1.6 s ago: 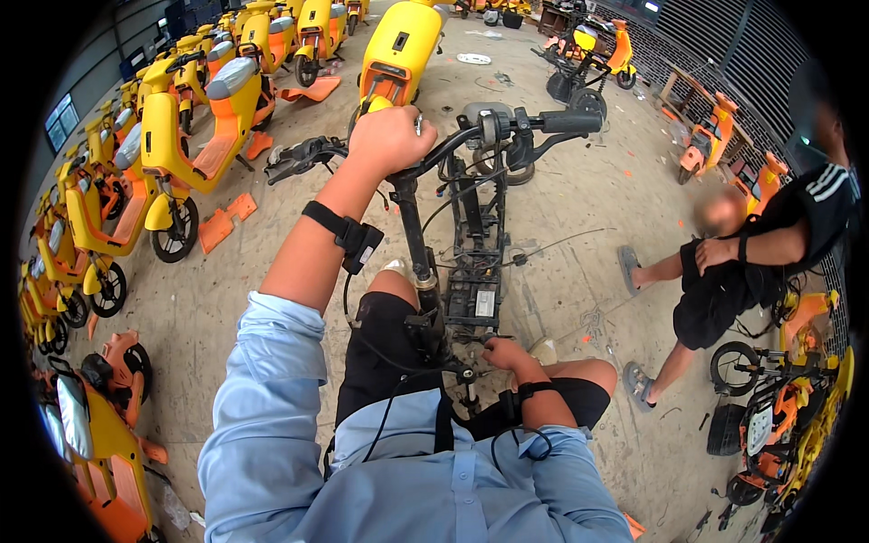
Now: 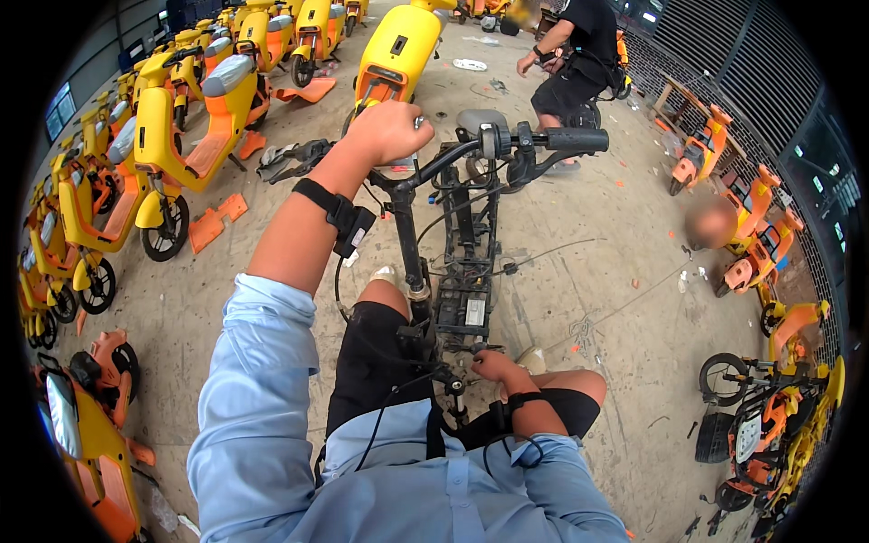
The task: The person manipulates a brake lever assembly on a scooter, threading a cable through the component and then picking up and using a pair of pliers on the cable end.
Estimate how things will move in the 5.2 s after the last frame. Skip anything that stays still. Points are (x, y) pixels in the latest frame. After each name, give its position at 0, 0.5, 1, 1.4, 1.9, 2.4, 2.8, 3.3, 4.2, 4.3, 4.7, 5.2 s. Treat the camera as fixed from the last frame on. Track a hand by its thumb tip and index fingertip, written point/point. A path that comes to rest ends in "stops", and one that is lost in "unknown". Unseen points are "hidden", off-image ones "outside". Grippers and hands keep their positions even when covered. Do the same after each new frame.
left hand: (427, 125)/(410, 128) (424, 126)/(410, 127) (428, 131)/(412, 133) (423, 130)/(405, 130) (432, 137)/(410, 147) (425, 131)/(405, 133) (425, 133)/(409, 136) (426, 131)/(409, 134) (425, 130)/(403, 126) (426, 133)/(401, 135) (424, 128)/(405, 130) (426, 134)/(404, 126)

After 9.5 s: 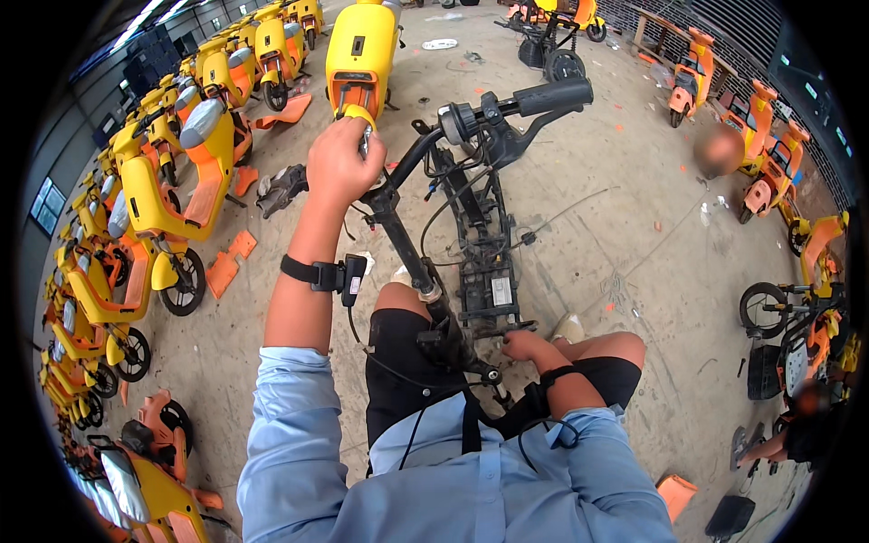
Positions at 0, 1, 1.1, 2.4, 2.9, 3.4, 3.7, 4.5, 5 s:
small gray display panel: hidden (371, 176) (372, 179) (368, 178) (358, 163) (415, 264) (508, 301) (558, 273) (544, 291)
left hand: (378, 136)/(364, 136) (363, 132)/(359, 139) (361, 131)/(356, 138) (362, 131)/(359, 144) (326, 118)/(337, 132) (384, 200)/(389, 228) (508, 270)/(493, 281) (354, 150)/(349, 147) (367, 149)/(357, 158)
right hand: (500, 351)/(503, 344) (501, 350)/(504, 343) (500, 351)/(504, 344) (502, 350)/(505, 344) (500, 344)/(506, 339) (493, 327)/(491, 315) (511, 333)/(492, 310) (548, 280)/(543, 282) (541, 264)/(543, 255)

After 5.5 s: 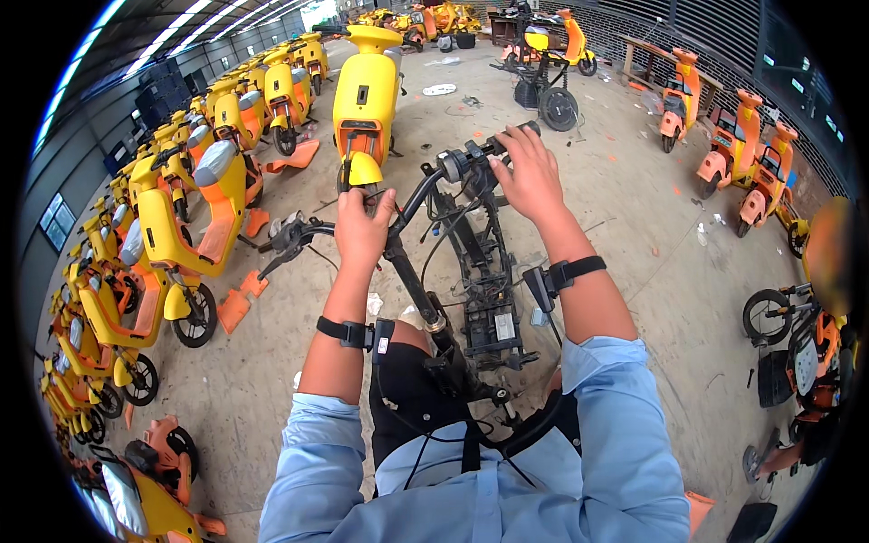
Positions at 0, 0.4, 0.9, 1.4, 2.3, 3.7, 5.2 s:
black brake lever assembly: (481, 179) (481, 179) (468, 174) (499, 180) (518, 181) (561, 245) (548, 323)
left hand: (392, 194)/(369, 204) (396, 201)/(368, 205) (396, 203)/(367, 208) (388, 200)/(370, 186) (475, 132)/(458, 155) (493, 205)/(490, 183) (540, 384)/(523, 352)
right hand: (494, 160)/(503, 140) (486, 196)/(489, 202) (467, 177)/(460, 184) (486, 185)/(479, 188) (504, 174)/(477, 187) (541, 241)/(525, 249) (573, 318)/(540, 298)

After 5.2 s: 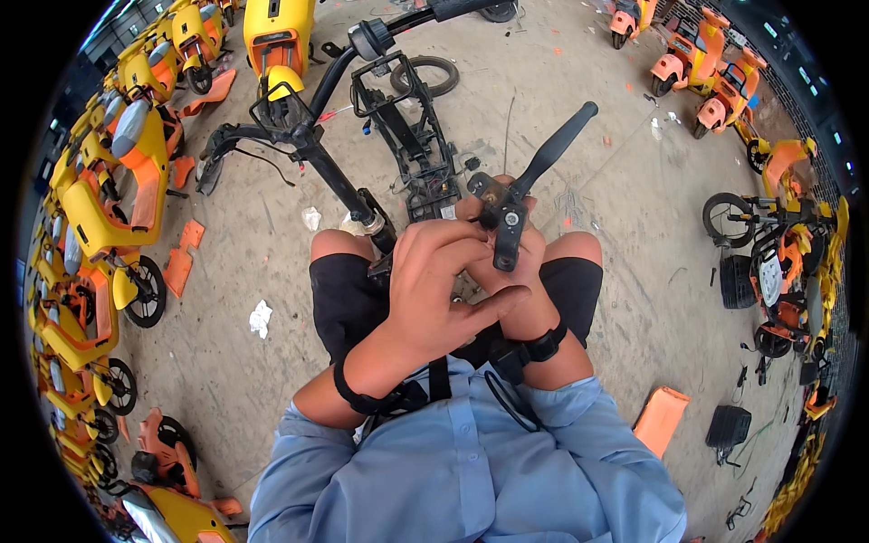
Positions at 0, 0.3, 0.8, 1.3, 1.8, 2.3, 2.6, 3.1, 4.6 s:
black brake lever assembly: (513, 204) (505, 203) (485, 224) (457, 232) (457, 229) (452, 234) (454, 237) (446, 228) (450, 239)
left hand: (508, 283)/(483, 243) (477, 262)/(455, 222) (443, 266)/(421, 191) (431, 254)/(401, 187) (424, 234)/(414, 182) (471, 264)/(420, 198) (489, 264)/(402, 198) (472, 259)/(410, 192) (458, 287)/(445, 194)
right hand: (537, 199)/(493, 178) (531, 207)/(494, 185) (503, 240)/(473, 210) (458, 250)/(449, 217) (466, 221)/(456, 201) (452, 213)/(461, 210) (448, 205)/(481, 211) (438, 190)/(464, 206) (447, 162)/(438, 187)

